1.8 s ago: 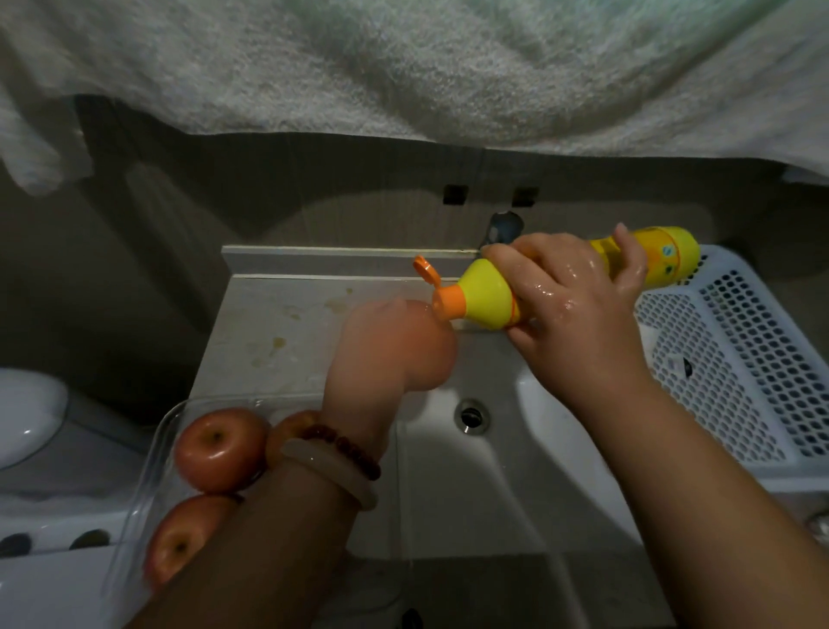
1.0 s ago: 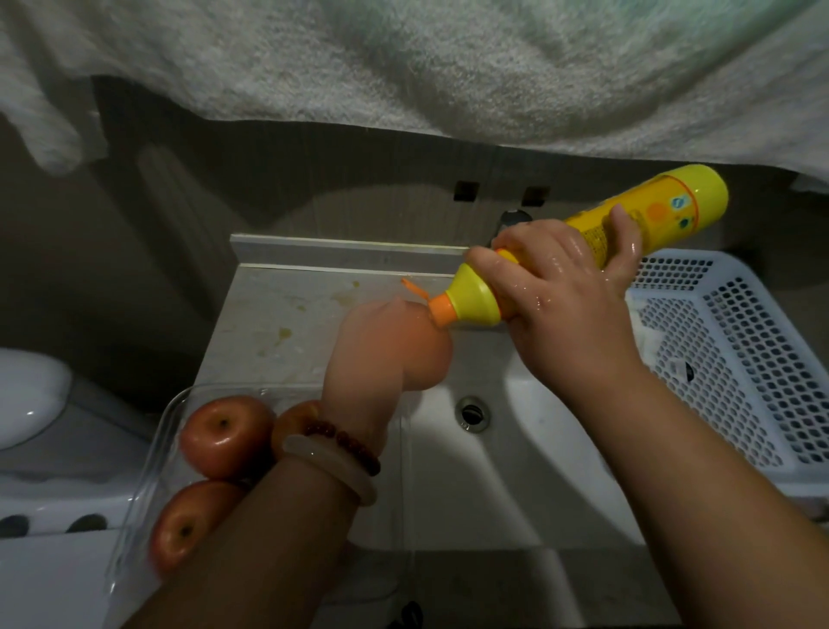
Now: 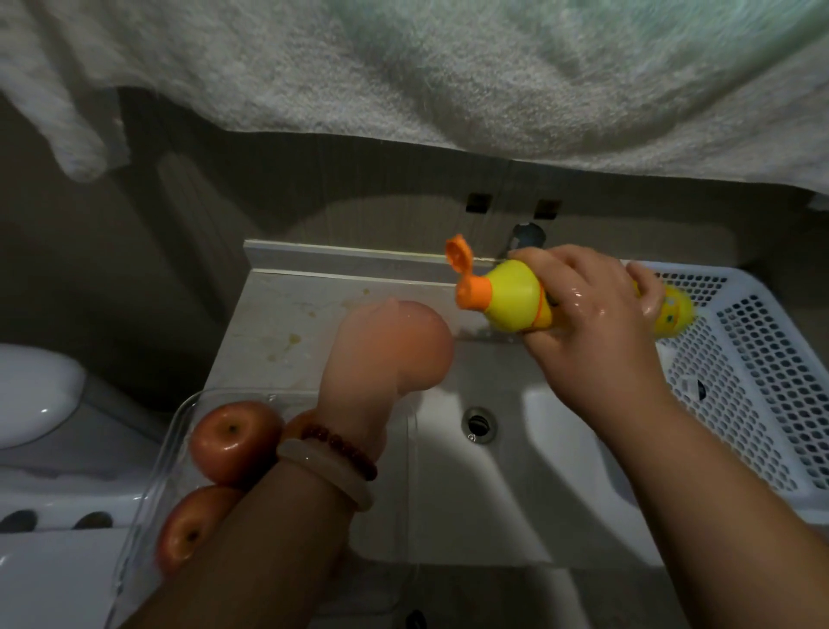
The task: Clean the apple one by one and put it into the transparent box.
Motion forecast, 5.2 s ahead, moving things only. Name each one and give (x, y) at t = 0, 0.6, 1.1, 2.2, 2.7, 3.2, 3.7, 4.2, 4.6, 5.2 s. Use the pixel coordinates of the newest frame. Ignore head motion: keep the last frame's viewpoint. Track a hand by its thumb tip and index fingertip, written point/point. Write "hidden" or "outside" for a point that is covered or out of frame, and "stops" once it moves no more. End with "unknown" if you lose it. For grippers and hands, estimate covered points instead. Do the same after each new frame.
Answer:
yellow dish soap bottle with orange cap: (578, 302) (455, 246) (429, 247) (442, 249) stops
red apple: (412, 345) (385, 340) (395, 339) (506, 347) (549, 333) (547, 345) (553, 344) (541, 340) (541, 326) (540, 325)
left hand: (387, 300)/(392, 292) (361, 296)/(366, 291) (372, 291)/(373, 285) (481, 297)/(486, 289) (521, 295)/(531, 289) (518, 288)/(554, 321) (554, 294)/(573, 310) (542, 282)/(553, 298) (587, 305)/(547, 270) (552, 281)/(568, 252)
right hand: (523, 328)/(511, 260) (429, 238)/(466, 190) (405, 233)/(439, 196) (529, 327)/(527, 275) (518, 348)/(545, 279) (547, 326)/(531, 292) (535, 346)/(544, 284) (526, 352)/(542, 291) (589, 277)/(547, 271) (549, 300)/(518, 286)

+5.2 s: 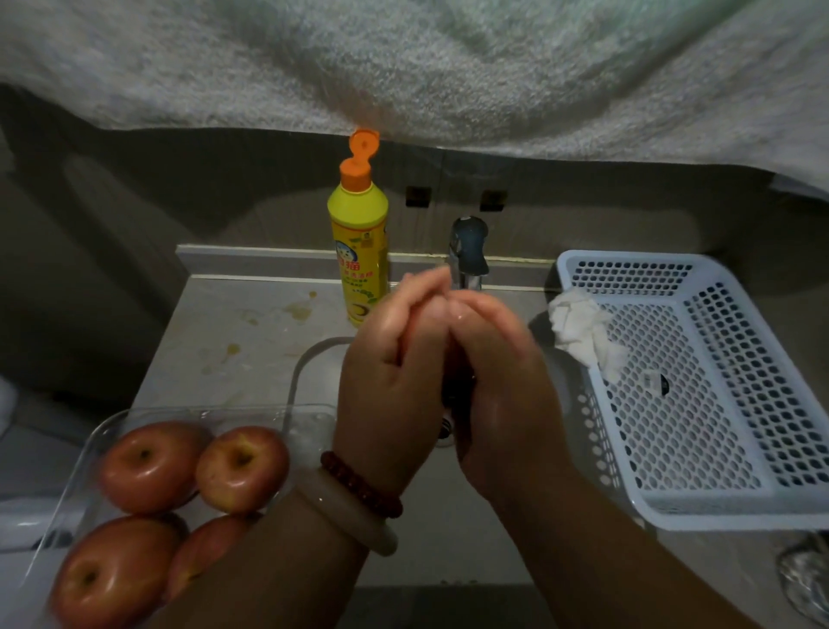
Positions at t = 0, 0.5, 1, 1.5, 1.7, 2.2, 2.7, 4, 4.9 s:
red apple: (438, 342) (437, 351) (448, 352) (424, 365) (445, 355) (456, 355) (459, 345) (445, 359) (463, 346)
left hand: (443, 293)/(465, 258) (453, 323)/(452, 283) (506, 362)/(462, 279) (425, 328)/(444, 302) (414, 306)/(438, 293) (427, 314)/(435, 285) (477, 307)/(468, 286) (480, 385)/(441, 328) (502, 366)/(464, 322)
right hand: (443, 315)/(424, 296) (450, 296)/(431, 295) (472, 289)/(444, 297) (445, 320)/(422, 299) (414, 342)/(424, 301) (436, 336)/(441, 296) (501, 301)/(482, 278) (471, 281)/(464, 253) (464, 257)/(461, 239)

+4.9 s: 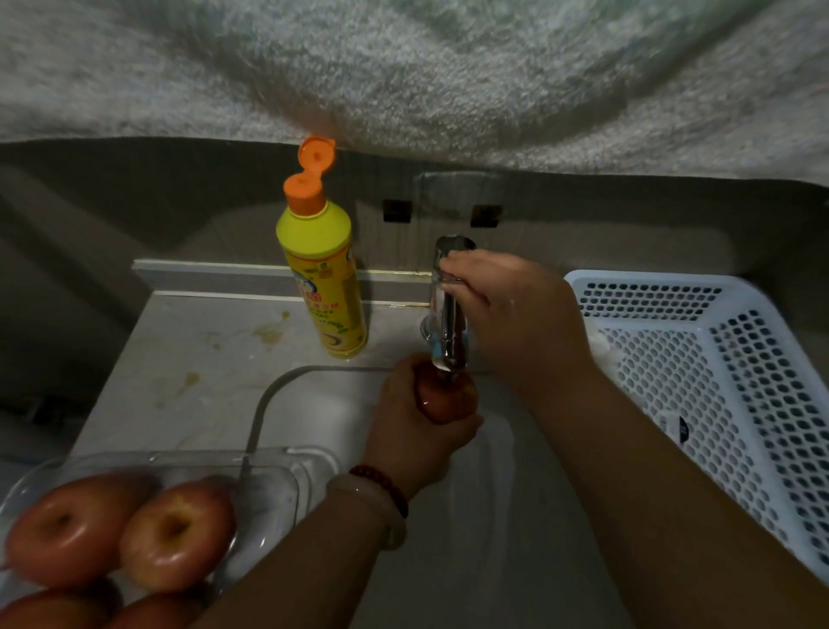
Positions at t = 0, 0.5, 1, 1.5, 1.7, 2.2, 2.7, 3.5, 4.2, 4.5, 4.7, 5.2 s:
red apple: (444, 392) (436, 390) (435, 416) (437, 417) (433, 419) (431, 423) (429, 425) (430, 437) (433, 436) (424, 431) (431, 429) (432, 419)
left hand: (489, 420)/(448, 361) (474, 407)/(438, 364) (421, 383)/(446, 382) (396, 389)/(423, 392) (427, 388)/(438, 392) (442, 389)/(438, 400) (429, 388)/(441, 393) (427, 398)/(446, 413) (450, 404)/(439, 396) (403, 382)/(437, 403) (406, 387)/(432, 400) (419, 374)/(435, 375)
right hand: (446, 289)/(444, 264) (515, 340)/(495, 344) (427, 387)/(421, 384) (412, 397)/(413, 399) (441, 393)/(422, 402) (437, 399)/(422, 411) (441, 399)/(426, 406) (430, 401)/(420, 412) (438, 394)/(420, 405) (416, 416)/(413, 404) (420, 415)/(436, 386) (431, 407)/(439, 379)

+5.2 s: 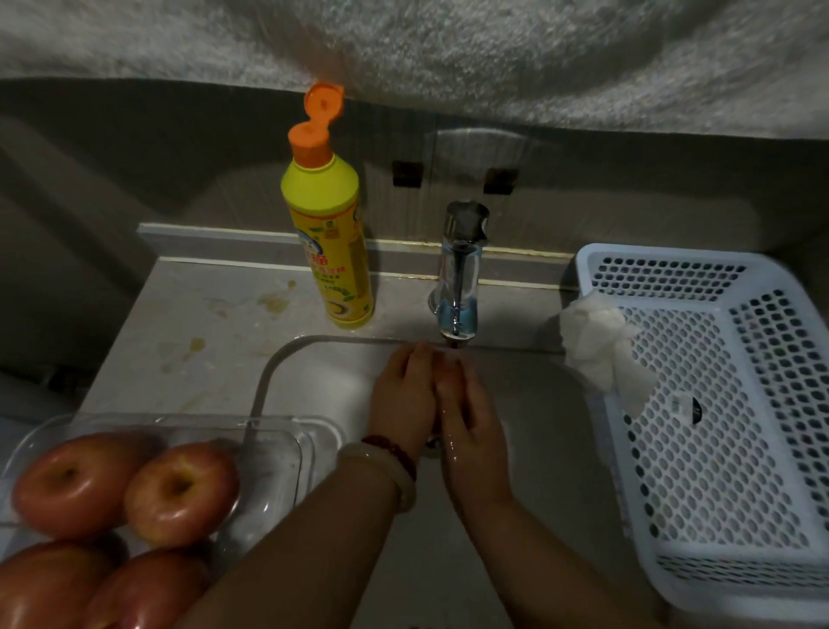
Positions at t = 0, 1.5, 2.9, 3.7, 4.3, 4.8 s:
red apple: (438, 389) (436, 387) (405, 397) (405, 408) (416, 424) (392, 427)
crumpled white wipe: (605, 348) (605, 348) (605, 348) (644, 296) (526, 415) (461, 414)
left hand: (426, 344)/(442, 346) (434, 351)/(445, 355) (445, 374)/(417, 357) (447, 391)/(415, 357) (448, 420)/(420, 341) (389, 406)/(398, 343)
right hand: (437, 376)/(446, 349) (439, 362)/(416, 359) (526, 317)/(533, 274) (625, 330)/(630, 270) (507, 412)/(503, 334) (425, 402)/(412, 348)

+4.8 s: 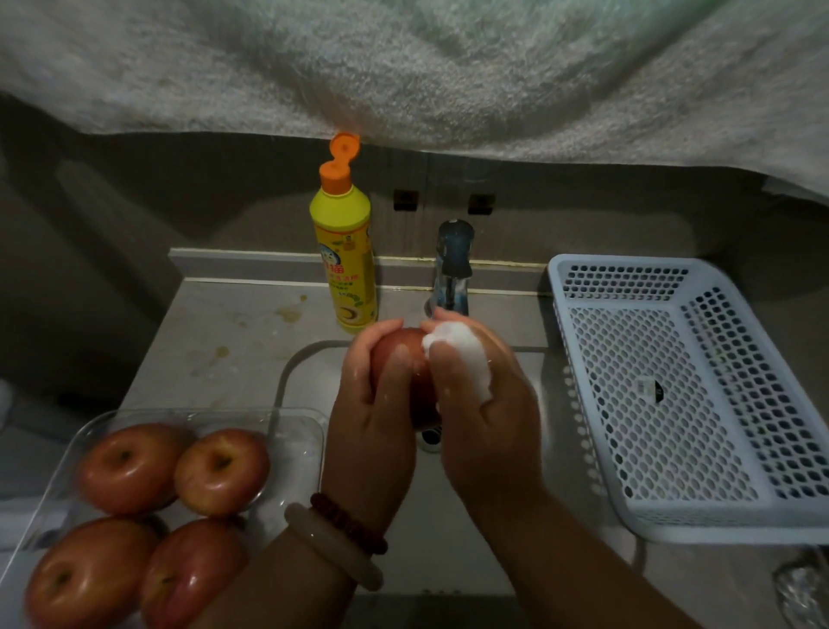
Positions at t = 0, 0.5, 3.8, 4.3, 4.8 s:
red apple: (411, 374) (417, 366) (434, 341) (440, 330) (447, 317)
crumpled white wipe: (460, 362) (473, 365) hidden hidden (517, 309)
left hand: (409, 353)/(411, 316) (428, 334)/(431, 299) (432, 316)/(443, 302) unknown

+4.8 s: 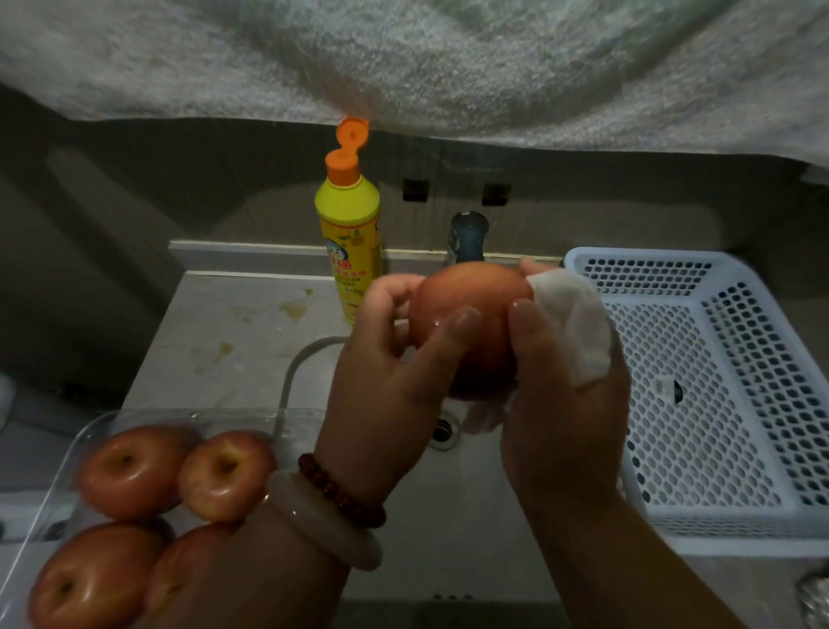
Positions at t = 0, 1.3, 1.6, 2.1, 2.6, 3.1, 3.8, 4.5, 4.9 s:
red apple: (470, 327) (432, 338) (434, 323) (449, 351) (473, 358) (479, 379) (483, 376) (479, 379) (466, 377)
crumpled white wipe: (563, 331) hidden hidden hidden (566, 335) (675, 287) (597, 312) (615, 313) (607, 316)
left hand: (484, 326)/(461, 280) (412, 280)/(394, 252) (464, 304)/(454, 259) (415, 274)/(437, 317) (517, 392)/(478, 285) (517, 407)/(489, 326) (517, 398)/(493, 319) (514, 402)/(491, 325) (501, 399)/(477, 326)
right hand: (495, 327)/(508, 274) (441, 334)/(457, 288) (473, 357)/(453, 311) (476, 334)/(477, 306) (571, 281)/(522, 275) (649, 284)/(649, 253) (532, 336)/(544, 279) (544, 359)/(531, 337) (518, 352)/(516, 328)

